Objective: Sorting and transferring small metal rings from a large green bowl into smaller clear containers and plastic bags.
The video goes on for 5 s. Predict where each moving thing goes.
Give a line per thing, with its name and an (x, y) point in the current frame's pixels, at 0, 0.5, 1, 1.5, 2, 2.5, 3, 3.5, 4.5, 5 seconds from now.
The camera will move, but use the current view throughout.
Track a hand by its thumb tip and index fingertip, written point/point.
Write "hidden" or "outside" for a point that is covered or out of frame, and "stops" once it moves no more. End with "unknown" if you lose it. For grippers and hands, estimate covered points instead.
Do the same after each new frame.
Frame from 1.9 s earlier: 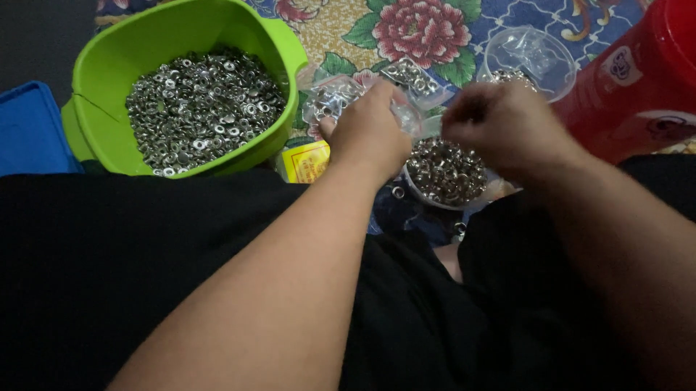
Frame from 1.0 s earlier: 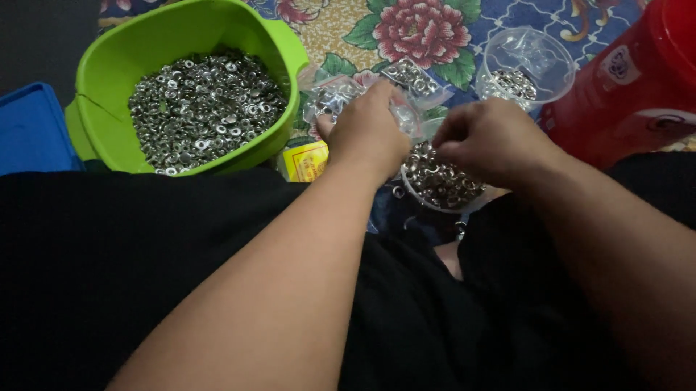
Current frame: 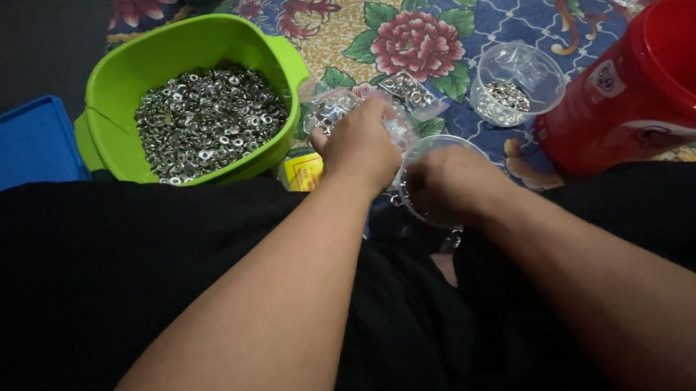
small clear zip bag of metal rings: (398, 128) (401, 127) (411, 125) (413, 128) (412, 129) (415, 128) (414, 128) (399, 127) (396, 133) (401, 138)
pinch of silver metal rings: hidden (441, 153) (436, 111) (429, 107) (441, 116) (427, 101) hidden hidden hidden hidden
left hand: (385, 142)/(392, 122) (386, 143)/(396, 122) (409, 145)/(403, 121) (415, 146)/(413, 120) (412, 142)/(411, 120) (412, 150)/(409, 122) (414, 145)/(411, 120) (390, 142)/(394, 124) (378, 149)/(386, 133) (392, 158)/(393, 134)
right hand: (415, 199)/(409, 193) (445, 154)/(444, 145) (448, 106)/(450, 95) (442, 109)/(437, 101) (449, 102)/(453, 90) (440, 96)/(441, 87) (453, 70)/(433, 68) (420, 210)/(416, 197) (432, 154)/(433, 144) (415, 135)/(406, 128)

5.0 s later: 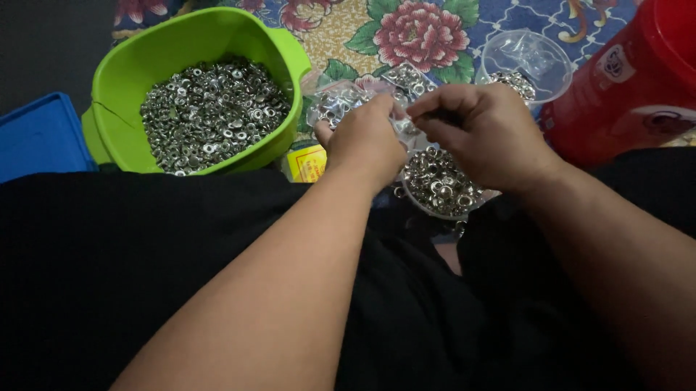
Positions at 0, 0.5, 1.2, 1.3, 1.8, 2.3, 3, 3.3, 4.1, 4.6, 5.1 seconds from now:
pinch of silver metal rings: hidden hidden (427, 139) (426, 129) (424, 102) (425, 89) hidden hidden hidden hidden hidden
left hand: (397, 150)/(398, 124) (394, 149)/(402, 120) (385, 137)/(390, 125) (388, 141)/(393, 120) (400, 138)/(406, 119) (407, 138)/(407, 116) (404, 141)/(408, 120) (398, 148)/(407, 124) (393, 138)/(397, 117) (392, 137)/(397, 116) (383, 138)/(395, 121)
right hand: (421, 124)/(412, 118) (443, 100)/(432, 87) (426, 153)/(425, 153) (424, 141)/(427, 144) (429, 115)/(428, 113) (443, 99)/(434, 85) (446, 91)/(436, 85) (440, 108)/(410, 77) (445, 141)/(436, 127) (435, 157)/(433, 145) (435, 203)/(425, 181)

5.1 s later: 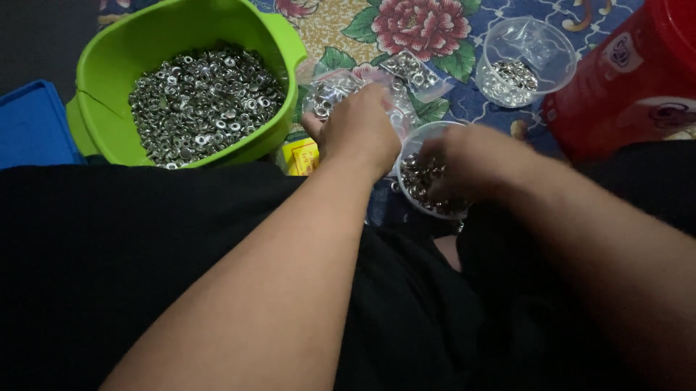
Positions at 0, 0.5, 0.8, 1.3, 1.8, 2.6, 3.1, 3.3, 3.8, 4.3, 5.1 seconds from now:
pinch of silver metal rings: hidden (437, 110) (432, 91) (429, 94) (427, 89) hidden hidden hidden hidden hidden hidden
left hand: (380, 130)/(393, 113) (391, 134)/(391, 110) (396, 137)/(405, 110) (392, 134)/(397, 98) (395, 134)/(404, 106) (397, 133)/(394, 105) (380, 123)/(389, 111) (390, 138)/(399, 117) (396, 143)/(407, 120) (402, 141)/(404, 119) (391, 148)/(402, 123)
right hand: (433, 197)/(424, 175) (441, 115)/(433, 109) (434, 107)/(428, 89) (437, 102)/(429, 90) (438, 97)/(429, 84) (453, 91)/(440, 77) (429, 168)/(430, 159) (419, 134)/(429, 119) (413, 126)/(425, 124) (428, 114)/(421, 105) (442, 107)/(428, 91)

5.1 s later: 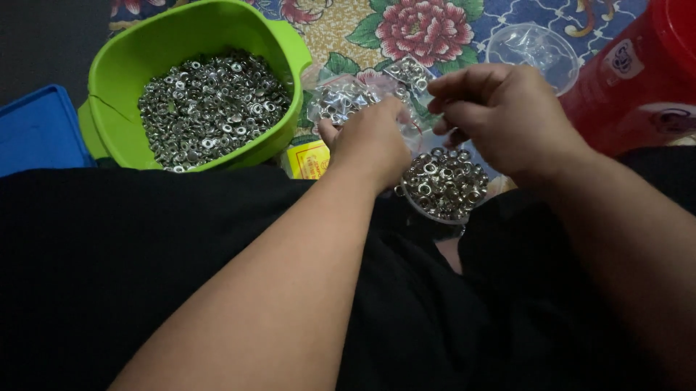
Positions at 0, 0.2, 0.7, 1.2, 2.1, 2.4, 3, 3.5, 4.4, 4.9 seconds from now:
small clear zip bag of metal rings: (408, 129) (408, 129) (408, 130) (396, 123) (405, 110) (401, 114) (398, 122) (408, 115) (406, 114) (401, 119)
left hand: (393, 151)/(404, 127) (402, 150)/(402, 127) (399, 154)/(405, 122) (378, 128)/(389, 112) (397, 127)/(405, 106) (380, 132)/(392, 105) (377, 129)/(392, 116) (400, 132)/(405, 106) (381, 131)/(403, 108) (389, 133)/(391, 113)
right hand: (444, 111)/(429, 95) (435, 122)/(417, 107) (427, 116)/(412, 110) (441, 175)/(429, 157) (449, 94)/(445, 85) (435, 198)/(428, 193) (424, 181)/(422, 171) (432, 112)/(419, 96) (444, 199)/(425, 184) (451, 187)/(440, 185)

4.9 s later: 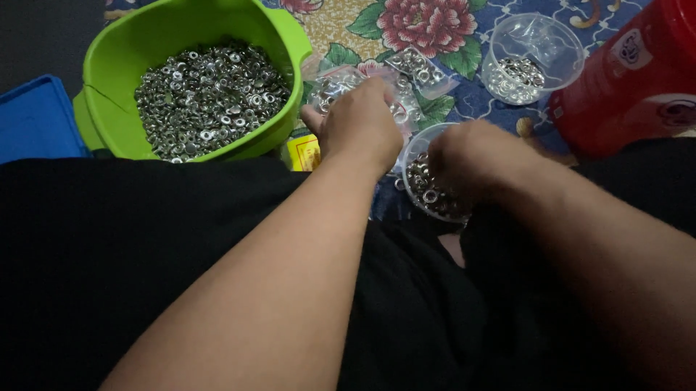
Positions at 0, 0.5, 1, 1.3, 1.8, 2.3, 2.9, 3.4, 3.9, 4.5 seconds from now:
small clear zip bag of metal rings: (400, 112) (413, 107) (418, 91) (439, 93) (429, 98) (420, 109) (421, 116) (408, 96) (420, 54) (420, 54)
pack of red-striped zip bags: hidden hidden hidden hidden (385, 152) (385, 152) (385, 152) (385, 152) (385, 152) (376, 139)
left hand: (388, 127)/(390, 106) (402, 132)/(416, 109) (431, 115)/(419, 78) (414, 135)/(418, 99) (418, 82)/(419, 79) (413, 96)/(415, 104) (436, 101)/(417, 111) (414, 125)/(416, 118) (363, 152)/(357, 150) (335, 138)/(336, 131)
right hand: (450, 181)/(439, 179) (442, 79)/(446, 75) (444, 88)/(439, 85) (477, 50)/(478, 48) (446, 81)/(442, 75) (437, 97)/(439, 105) (441, 95)/(445, 103) (427, 109)/(423, 110) (451, 110)/(449, 99) (435, 172)/(429, 162)

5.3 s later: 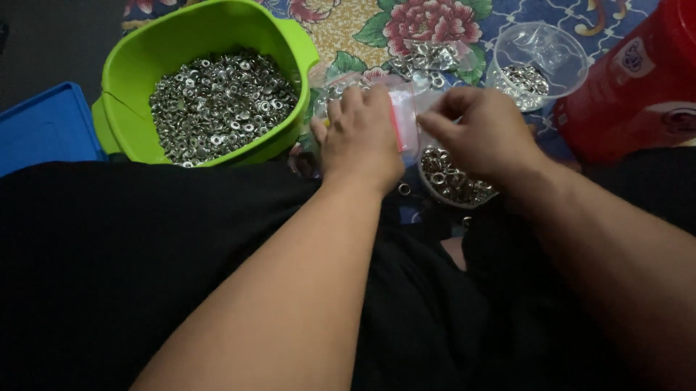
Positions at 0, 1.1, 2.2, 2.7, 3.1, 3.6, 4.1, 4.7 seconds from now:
empty clear zip bag: (420, 111) (413, 105) (421, 93) (436, 86) (401, 139) (402, 142) (393, 146) (397, 132)
pack of red-striped zip bags: (400, 122) (374, 147) (384, 154) stops
left hand: (380, 141)/(379, 108) (346, 137)/(357, 125) (371, 42)/(388, 93) (408, 127)/(409, 117) (401, 118)/(395, 106) (412, 120)/(387, 115) (403, 118)/(386, 112) (402, 109)/(396, 99)
right hand: (425, 123)/(434, 123) (472, 69)/(479, 72) (440, 101)/(432, 95) (452, 95)/(447, 89) (413, 121)/(407, 117) (407, 130)/(411, 135) (398, 146)/(406, 132) (396, 139)/(404, 116)

